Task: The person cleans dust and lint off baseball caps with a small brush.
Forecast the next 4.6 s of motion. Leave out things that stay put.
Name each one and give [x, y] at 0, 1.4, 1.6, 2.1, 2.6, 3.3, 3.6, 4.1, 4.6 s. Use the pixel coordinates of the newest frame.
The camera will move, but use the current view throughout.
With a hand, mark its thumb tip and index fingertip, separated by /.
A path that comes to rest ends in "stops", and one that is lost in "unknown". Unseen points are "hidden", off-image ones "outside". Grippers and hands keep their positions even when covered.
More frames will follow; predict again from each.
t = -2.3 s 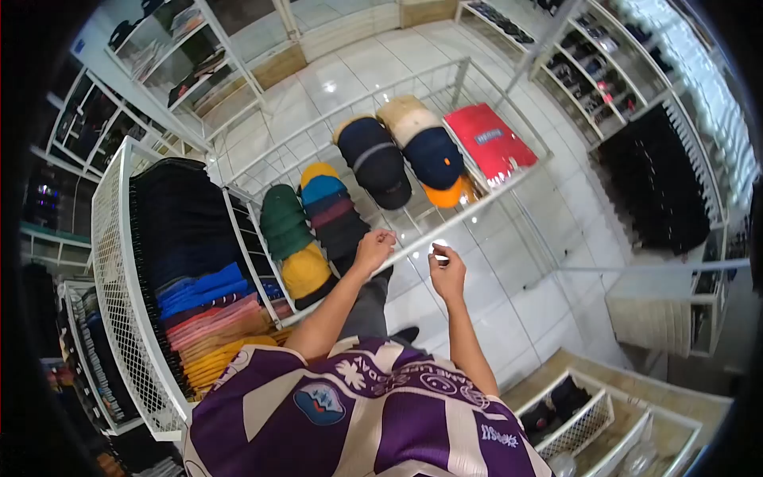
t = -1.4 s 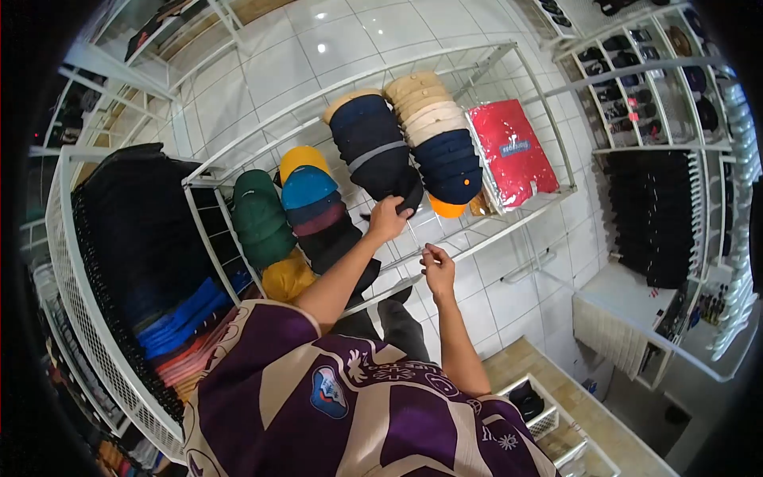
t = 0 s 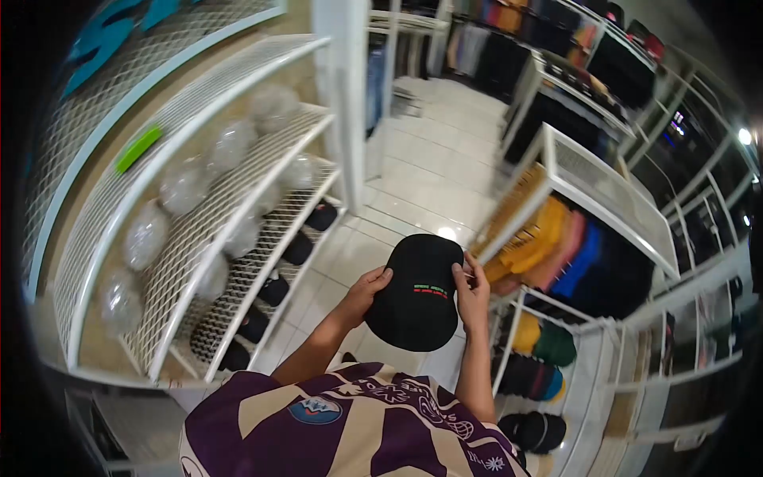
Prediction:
black baseball cap with red and green lettering: [415, 292] [299, 283] [375, 291] [439, 310] [450, 315] [446, 309] [444, 310] [451, 311] [450, 311]
small green brush: [138, 148] [303, 260] [372, 243] [421, 276] [426, 246] [437, 266] [429, 275] [427, 242] [428, 261]
left hand: [390, 270]/[404, 272] [277, 267]/[297, 263] [347, 275]/[365, 273] [392, 296]/[413, 293] [407, 304]/[422, 298] [403, 306]/[414, 297] [397, 307]/[410, 296] [407, 308]/[418, 298] [415, 309]/[424, 300]
right hand: [454, 266]/[463, 254] [307, 276]/[290, 239] [372, 256]/[362, 224] [425, 289]/[410, 261] [423, 260]/[419, 227] [436, 280]/[430, 247] [430, 284]/[424, 255] [422, 264]/[419, 232] [428, 277]/[420, 244]

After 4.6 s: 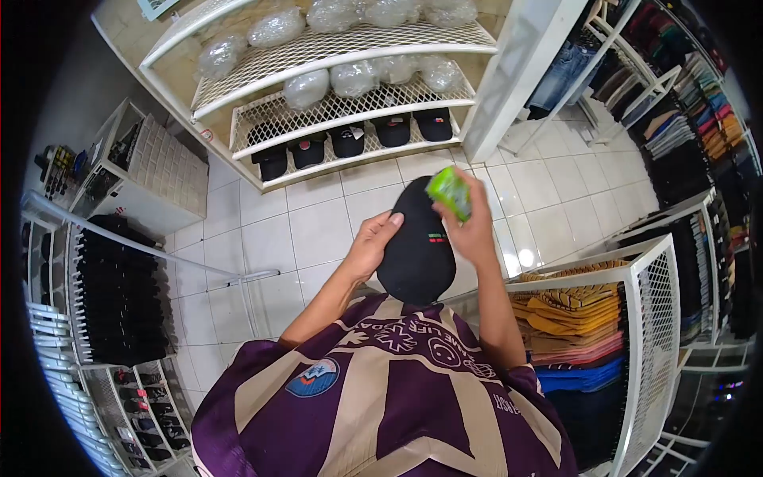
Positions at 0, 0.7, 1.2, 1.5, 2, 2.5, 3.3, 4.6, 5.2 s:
black baseball cap with red and green lettering: [417, 242] [422, 246] [425, 251] [436, 243] [468, 271] [477, 270] [461, 258] [310, 246] [277, 288]
small green brush: [451, 193] [471, 187] [462, 201] [505, 204] [484, 219] [523, 210] [497, 209] [333, 177] [236, 269]
left hand: [399, 218]/[416, 223] [403, 219]/[419, 222] [411, 221]/[425, 227] [414, 215]/[430, 214] [458, 229]/[466, 219] [458, 248]/[462, 242] [438, 239]/[442, 235] [274, 241]/[283, 231] [231, 256]/[240, 248]
right hand: [438, 206]/[456, 172] [456, 195]/[479, 165] [452, 212]/[468, 173] [499, 205]/[511, 182] [473, 232]/[485, 188] [505, 219]/[528, 187] [480, 225]/[499, 190] [327, 192]/[322, 154] [251, 283]/[215, 263]

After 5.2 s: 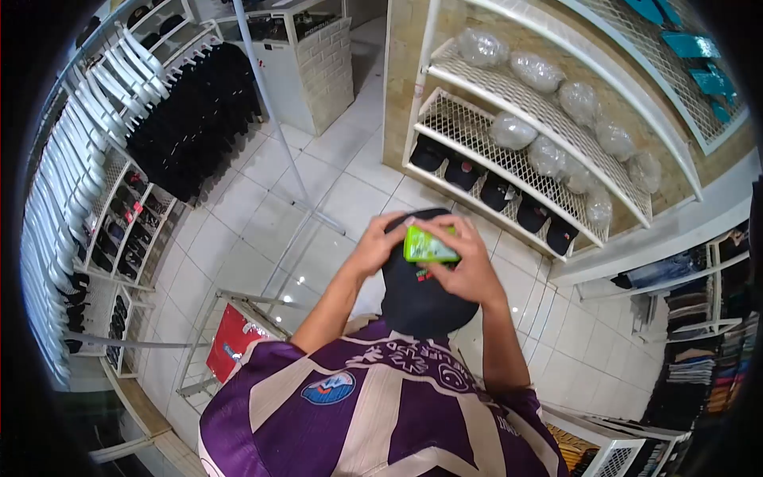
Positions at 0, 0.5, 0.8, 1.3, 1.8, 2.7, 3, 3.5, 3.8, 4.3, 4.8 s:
black baseball cap with red and green lettering: [426, 280] [433, 274] [428, 254] [447, 257] [443, 252] [447, 237] [445, 240] [436, 263] [441, 266] [443, 257] [439, 264]
small green brush: [430, 244] [478, 220] [473, 234] [488, 210] [486, 204] [503, 209] [491, 194] [453, 232] [457, 234] [505, 220] [479, 230]
left hand: [411, 220]/[417, 220] [422, 219]/[429, 224] [413, 195]/[420, 196] [437, 201]/[441, 203] [439, 196]/[442, 196] [445, 213]/[450, 196] [432, 179]/[453, 200] [418, 189]/[454, 211] [419, 189]/[459, 216] [440, 209]/[457, 218] [450, 225]/[458, 233]
right hand: [427, 264]/[420, 223] [458, 237]/[471, 199] [459, 245]/[471, 207] [473, 221]/[494, 187] [472, 214]/[494, 182] [491, 210]/[512, 190] [475, 202]/[500, 173] [441, 242]/[461, 204] [440, 250]/[458, 210] [485, 224]/[514, 200] [467, 239]/[491, 209]

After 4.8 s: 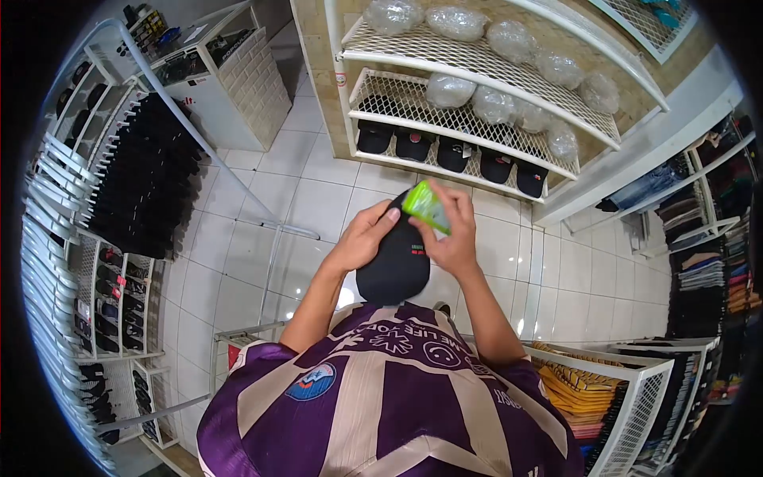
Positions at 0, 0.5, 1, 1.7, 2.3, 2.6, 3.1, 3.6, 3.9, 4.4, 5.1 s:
black baseball cap with red and green lettering: [397, 253] [388, 244] [357, 213] [420, 235] [445, 248] [447, 247] [425, 230] [409, 223] [428, 240] [439, 246] [435, 237]
small green brush: [427, 207] [462, 179] [435, 198] [480, 209] [465, 195] [470, 192] [489, 183] [477, 204] [475, 195] [469, 202] [479, 199]
left hand: [395, 210]/[408, 215] [374, 206]/[390, 206] [325, 200]/[336, 187] [392, 262]/[388, 245] [431, 271]/[433, 251] [422, 271]/[426, 249] [397, 265]/[398, 239] [379, 265]/[378, 236] [361, 251]/[400, 233] [436, 217]/[435, 205] [428, 205]/[437, 208]
right hand: [418, 220]/[433, 182] [448, 183]/[470, 157] [436, 186]/[435, 170] [490, 211]/[462, 182] [458, 214]/[464, 167] [462, 207]/[470, 167] [476, 195]/[483, 162] [488, 206]/[458, 180] [480, 207]/[458, 173] [461, 225]/[452, 185] [466, 207]/[480, 178]

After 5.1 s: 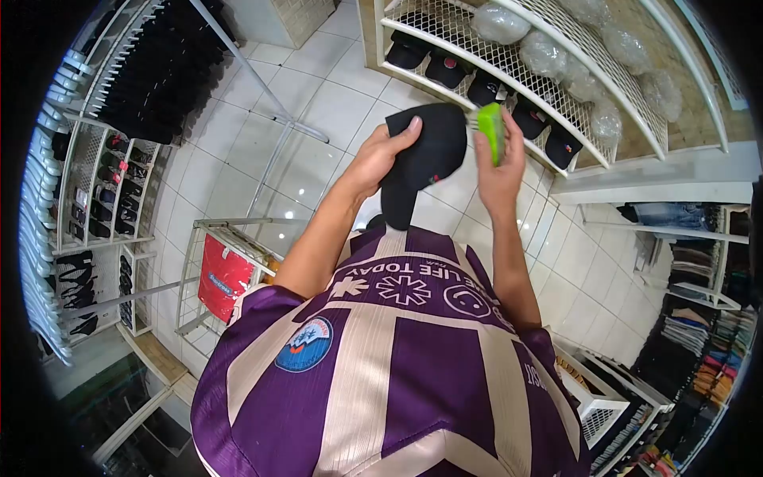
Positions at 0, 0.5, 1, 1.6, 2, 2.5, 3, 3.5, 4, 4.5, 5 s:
black baseball cap with red and green lettering: [421, 157] [398, 152] [415, 157] [419, 150] [418, 101] [407, 102] [415, 157] [415, 144] [407, 160] [407, 123] [397, 142]
small green brush: [489, 132] [430, 129] [487, 140] [483, 177] [461, 165] [447, 123] [468, 109] [463, 118] [463, 131] [462, 149] [422, 133]
left hand: [421, 117]/[435, 126] [401, 108]/[419, 118] [409, 116]/[426, 125] [412, 102]/[432, 108] [386, 83]/[401, 75] [398, 105]/[410, 108] [409, 144]/[417, 145] [401, 130]/[408, 137] [401, 147]/[408, 148] [394, 134]/[399, 125] [401, 153]/[406, 139]
right hand: [470, 136]/[497, 110] [419, 134]/[445, 98] [470, 137]/[498, 118] [475, 174]/[496, 164] [477, 156]/[460, 144] [433, 125]/[471, 105] [452, 112]/[480, 85] [446, 124]/[477, 86] [451, 135]/[474, 114] [449, 152]/[473, 129] [402, 150]/[431, 102]

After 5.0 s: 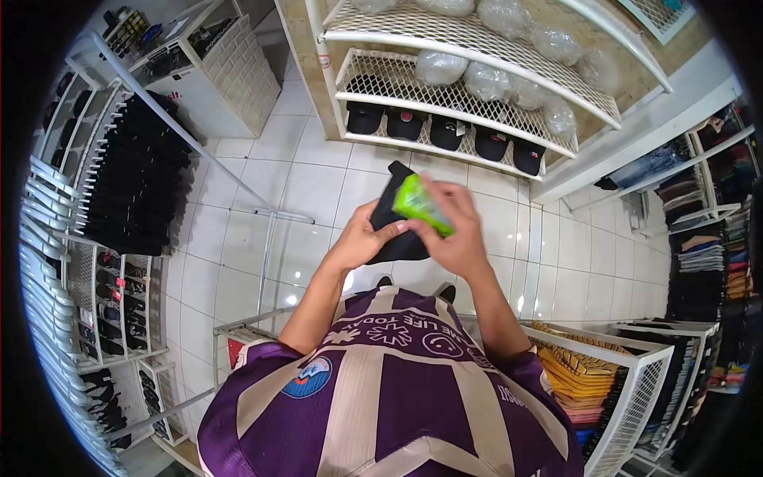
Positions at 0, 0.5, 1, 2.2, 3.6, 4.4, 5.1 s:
black baseball cap with red and green lettering: [399, 217] [408, 223] [390, 215] [383, 215] [373, 225] [388, 206] [419, 238]
small green brush: [423, 206] [451, 174] [418, 191] [433, 206] [397, 187] [447, 198] [436, 206]
left hand: [406, 226]/[407, 212] [406, 237]/[405, 220] [393, 229]/[394, 215] [379, 232]/[381, 218] [377, 237]/[380, 228] [374, 215]/[381, 194] [416, 231]/[427, 220]
right hand: [410, 225]/[423, 177] [434, 183]/[451, 150] [403, 208]/[418, 158] [431, 200]/[429, 179] [384, 203]/[397, 161] [438, 209]/[454, 170] [423, 230]/[421, 184]

